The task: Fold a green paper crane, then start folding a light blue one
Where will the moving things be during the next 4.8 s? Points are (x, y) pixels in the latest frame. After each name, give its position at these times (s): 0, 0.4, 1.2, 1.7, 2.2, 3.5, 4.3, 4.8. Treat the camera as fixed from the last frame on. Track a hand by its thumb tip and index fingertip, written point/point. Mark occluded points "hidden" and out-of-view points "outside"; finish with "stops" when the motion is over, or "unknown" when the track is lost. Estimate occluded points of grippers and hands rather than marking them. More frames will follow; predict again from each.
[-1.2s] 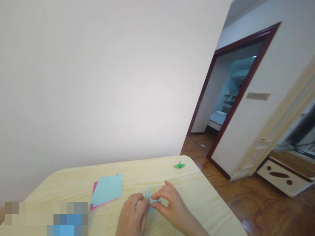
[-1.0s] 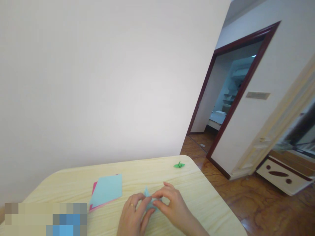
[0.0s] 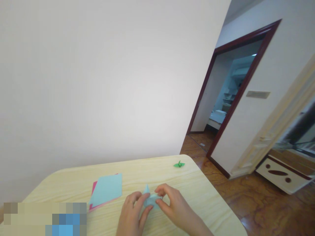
light blue folded origami paper: (151, 199) (153, 200) (152, 204) (151, 200) (151, 201) (154, 201) (153, 208) (154, 208)
left hand: (150, 206)/(149, 195) (148, 205)/(149, 201) (150, 208)/(152, 202) (146, 206)/(151, 204) (147, 206)/(151, 205) (149, 205)/(149, 205) (149, 205)/(149, 205) (150, 207)/(152, 207)
right hand: (159, 201)/(155, 194) (157, 203)/(153, 198) (156, 205)/(153, 202) (155, 208)/(155, 206) (155, 208)/(155, 209) (161, 201)/(156, 192) (152, 211)/(154, 203) (153, 209)/(154, 206)

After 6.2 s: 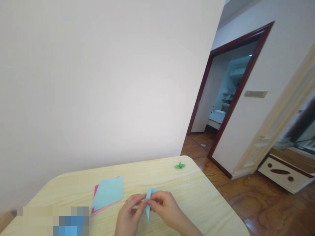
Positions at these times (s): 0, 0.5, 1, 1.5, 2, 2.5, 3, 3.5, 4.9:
light blue folded origami paper: (149, 201) (151, 214) (152, 215) (153, 217) (153, 219) (151, 218) (151, 215) (157, 211) (153, 211)
left hand: (146, 202)/(147, 197) (148, 201)/(149, 204) (151, 203)/(151, 207) (151, 205)/(153, 208) (151, 205)/(152, 207) (150, 205)/(152, 206) (147, 202)/(151, 202) (151, 206)/(152, 208) (149, 207)/(151, 205)
right hand: (147, 202)/(146, 208) (153, 202)/(152, 204) (152, 200)/(152, 199) (153, 196)/(151, 199) (153, 198)/(152, 202) (153, 201)/(150, 202) (153, 193)/(155, 197) (156, 192)/(157, 195) (154, 203)/(152, 203)

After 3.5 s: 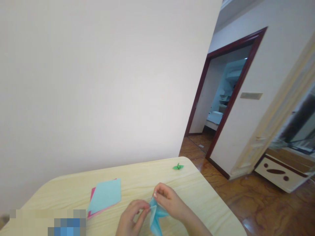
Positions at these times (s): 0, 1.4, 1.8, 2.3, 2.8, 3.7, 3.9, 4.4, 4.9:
light blue folded origami paper: (156, 214) (151, 213) (145, 210) (144, 204) (147, 197) (150, 218) stops
left hand: (149, 209)/(150, 211) (147, 209)/(149, 207) (142, 202)/(143, 209) (140, 200)/(137, 198) (146, 205)/(145, 200) (149, 206)/(150, 208) (149, 206)/(150, 209) (149, 208)/(149, 212) (149, 207)/(150, 210)
right hand: (154, 194)/(155, 197) (152, 205)/(150, 205) (160, 187)/(161, 192) (146, 208)/(143, 209) (145, 209)/(143, 208) (154, 202)/(150, 202) (153, 203)/(149, 204) stops

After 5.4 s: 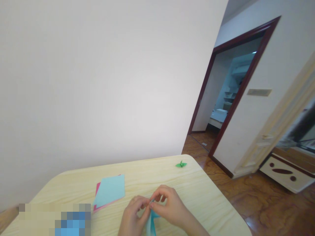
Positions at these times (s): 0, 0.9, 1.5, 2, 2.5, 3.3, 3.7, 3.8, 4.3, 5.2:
light blue folded origami paper: (152, 217) (151, 214) (150, 214) (150, 214) (160, 205) (156, 200) (153, 196) stops
left hand: (152, 204)/(152, 207) (152, 203)/(153, 203) (152, 203)/(153, 205) (151, 201)/(153, 203) (154, 208)/(157, 200) (152, 207)/(153, 199) (149, 204)/(150, 196) (149, 203)/(150, 194) (149, 205)/(152, 194) (147, 204)/(149, 193)
right hand: (153, 204)/(151, 202) (152, 200)/(150, 199) (153, 200)/(149, 200) (153, 198)/(150, 201) (153, 185)/(153, 189) (155, 184)/(152, 187) (153, 203)/(153, 196) (152, 204)/(151, 197) (151, 203)/(148, 200) (153, 201)/(149, 199)

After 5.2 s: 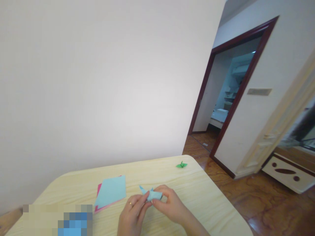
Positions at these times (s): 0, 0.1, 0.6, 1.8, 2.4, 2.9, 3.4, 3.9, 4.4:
light blue folded origami paper: (152, 195) (153, 195) (154, 195) (151, 196) (150, 200) (151, 201) (151, 200) (152, 209) (152, 208)
left hand: (148, 205)/(150, 193) (148, 205)/(150, 194) (148, 205)/(151, 194) (148, 204)/(150, 199) (147, 205)/(150, 201) (147, 204)/(150, 202) (147, 203)/(150, 203) (150, 204)/(148, 196) (150, 203)/(151, 208)
right hand: (153, 201)/(150, 199) (153, 202)/(150, 200) (151, 203)/(150, 201) (153, 202)/(153, 198) (152, 203)/(155, 202) (155, 201)/(155, 202) (156, 202)/(153, 193) (157, 201)/(155, 201) (155, 201)/(155, 203)

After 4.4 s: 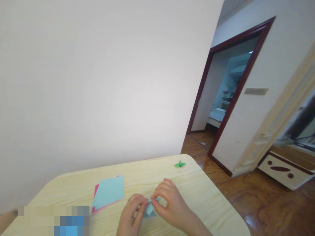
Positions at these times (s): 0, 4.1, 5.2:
light blue folded origami paper: (150, 208) (144, 206) (147, 197)
right hand: (153, 201)/(153, 203) (145, 200)/(152, 196) (146, 197)/(154, 195)

